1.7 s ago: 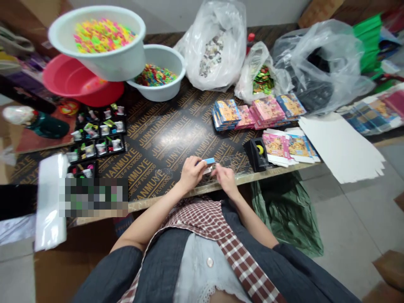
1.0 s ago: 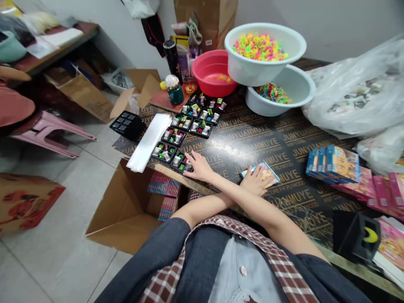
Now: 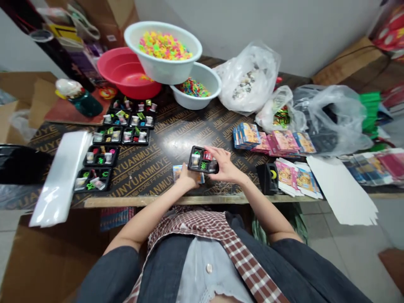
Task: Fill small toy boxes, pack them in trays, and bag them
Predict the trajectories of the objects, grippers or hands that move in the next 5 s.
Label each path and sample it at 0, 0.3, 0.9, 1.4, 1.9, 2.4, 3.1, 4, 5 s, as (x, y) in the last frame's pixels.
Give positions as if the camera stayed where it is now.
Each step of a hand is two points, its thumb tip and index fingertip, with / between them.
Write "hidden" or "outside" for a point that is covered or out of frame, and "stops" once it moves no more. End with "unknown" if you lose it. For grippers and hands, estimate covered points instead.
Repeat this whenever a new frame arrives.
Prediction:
blue printed toy box: (200, 175) (192, 175) (206, 176) (210, 174) (211, 176) (224, 181) (226, 183) (234, 184) (236, 173)
black tray of small toys: (204, 160) (226, 170) (225, 182) (224, 171) (223, 170) hidden hidden hidden hidden
right hand: (208, 174)/(201, 147) (229, 183)/(226, 157) (225, 191)/(216, 167) (226, 172)/(227, 161) (224, 172)/(221, 166) (230, 165)/(225, 161) (233, 174)/(230, 176) (243, 186)/(241, 178) (285, 194)/(281, 197)

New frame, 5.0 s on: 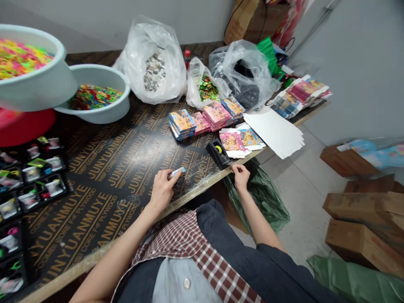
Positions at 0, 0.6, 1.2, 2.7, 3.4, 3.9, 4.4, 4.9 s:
blue printed toy box: (177, 173) (179, 174) (179, 179) (182, 119) stops
pink printed toy box: (232, 142) (232, 142) (232, 142) (230, 140) (157, 180) (149, 191) (149, 192) (155, 185)
left hand: (167, 180)/(181, 168) (169, 179)/(175, 174) (177, 186)/(181, 184) (155, 183)/(153, 175) (162, 179)/(171, 167) (158, 199)/(164, 173) (154, 199)/(160, 180) (143, 180)/(150, 178)
right hand: (232, 164)/(232, 167) (182, 180)/(173, 178) (183, 172)/(181, 181) (224, 145)/(232, 140) (162, 174)/(158, 175) (154, 177)/(155, 175) (160, 170)/(157, 169) (159, 180)/(160, 179)

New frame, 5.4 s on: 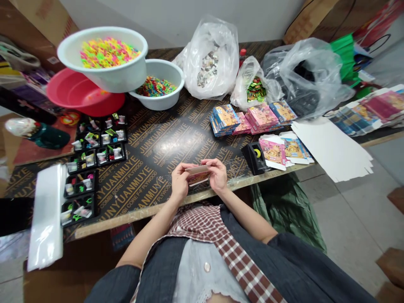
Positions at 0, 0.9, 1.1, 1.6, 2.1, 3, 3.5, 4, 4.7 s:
pink printed toy box: (198, 173) (202, 175) (205, 168) (208, 168) (213, 169) (209, 170) (148, 185) (147, 188) (154, 181)
black tray of small toys: (110, 154) (110, 154) (110, 154) (110, 154) (110, 154) (110, 154) (110, 154) (115, 160) (189, 158)
left hand: (190, 171)/(192, 169) (197, 176)/(197, 175) (196, 171)/(206, 164) (198, 170)/(209, 161) (202, 170)/(208, 164) (205, 172)/(209, 170) (146, 199)/(154, 190) (161, 186)/(150, 173) (161, 186)/(162, 162)
right hand: (209, 164)/(206, 165) (219, 174)/(217, 165) (266, 161)/(266, 159) (270, 167)/(269, 170) (260, 171)/(256, 172) (223, 160)/(216, 173) (130, 166)/(126, 146) (117, 168)/(107, 153) (189, 169)/(183, 148)

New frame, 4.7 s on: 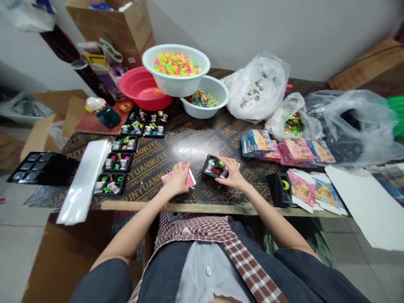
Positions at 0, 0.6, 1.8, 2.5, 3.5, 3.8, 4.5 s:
pink printed toy box: (180, 178) (225, 182) (225, 184) (231, 192) (234, 193) (237, 195) (253, 186)
black tray of small toys: (216, 167) (240, 186) (236, 185) hidden hidden hidden hidden
left hand: (184, 185)/(192, 163) (224, 197)/(228, 168) (230, 194)/(233, 172) (220, 180)/(220, 180) (225, 189)/(223, 193) (226, 192)/(227, 195) (239, 183)/(247, 183)
right hand: (215, 178)/(215, 157) (241, 198)/(241, 174) (240, 180)/(233, 177) (241, 180)/(237, 173) (238, 189)/(236, 189) (260, 192)/(261, 185) (297, 201)/(295, 203)

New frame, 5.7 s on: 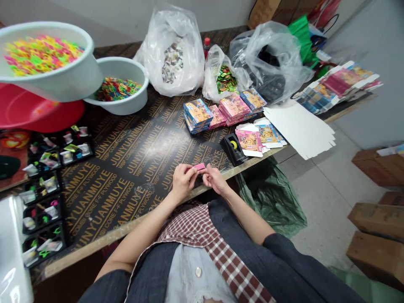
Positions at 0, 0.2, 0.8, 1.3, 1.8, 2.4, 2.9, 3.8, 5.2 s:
pink printed toy box: (198, 170) (200, 174) (188, 166) (215, 105) (217, 105) (233, 103) (237, 101) stops
pink printed toy box: (249, 140) (249, 140) (249, 140) (249, 140) (249, 140) (249, 140) (249, 140) (250, 137) (162, 185)
left hand: (196, 171)/(197, 172) (196, 177)/(199, 178) (184, 166)/(169, 156) (187, 167)/(185, 159) (184, 157)/(184, 150) (212, 123)/(215, 111) (207, 119)/(214, 114) (206, 121)/(212, 115) (167, 200)/(168, 170)
right hand: (204, 161)/(196, 175) (206, 162)/(197, 184) (187, 183)/(193, 154) (208, 110)/(218, 95) (241, 139)/(253, 132) (228, 119)/(233, 103) (235, 111)/(244, 99) (247, 143)/(258, 132) (163, 188)/(171, 176)

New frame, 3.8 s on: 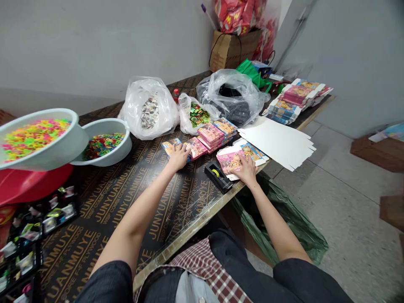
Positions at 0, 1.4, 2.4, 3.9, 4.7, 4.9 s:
pink printed toy box: (232, 162) (138, 246) (140, 249) (149, 244) (161, 219) (169, 213)
left hand: (186, 157)/(191, 150) (146, 261)/(151, 219) (149, 260)/(157, 232) (144, 235)/(147, 232) (158, 220)/(163, 212) (161, 217)/(171, 205)
right hand: (230, 168)/(238, 155) (138, 249)/(150, 229) (143, 262)/(144, 248) (157, 222)/(160, 221) (190, 205)/(188, 193) (226, 181)/(227, 179)

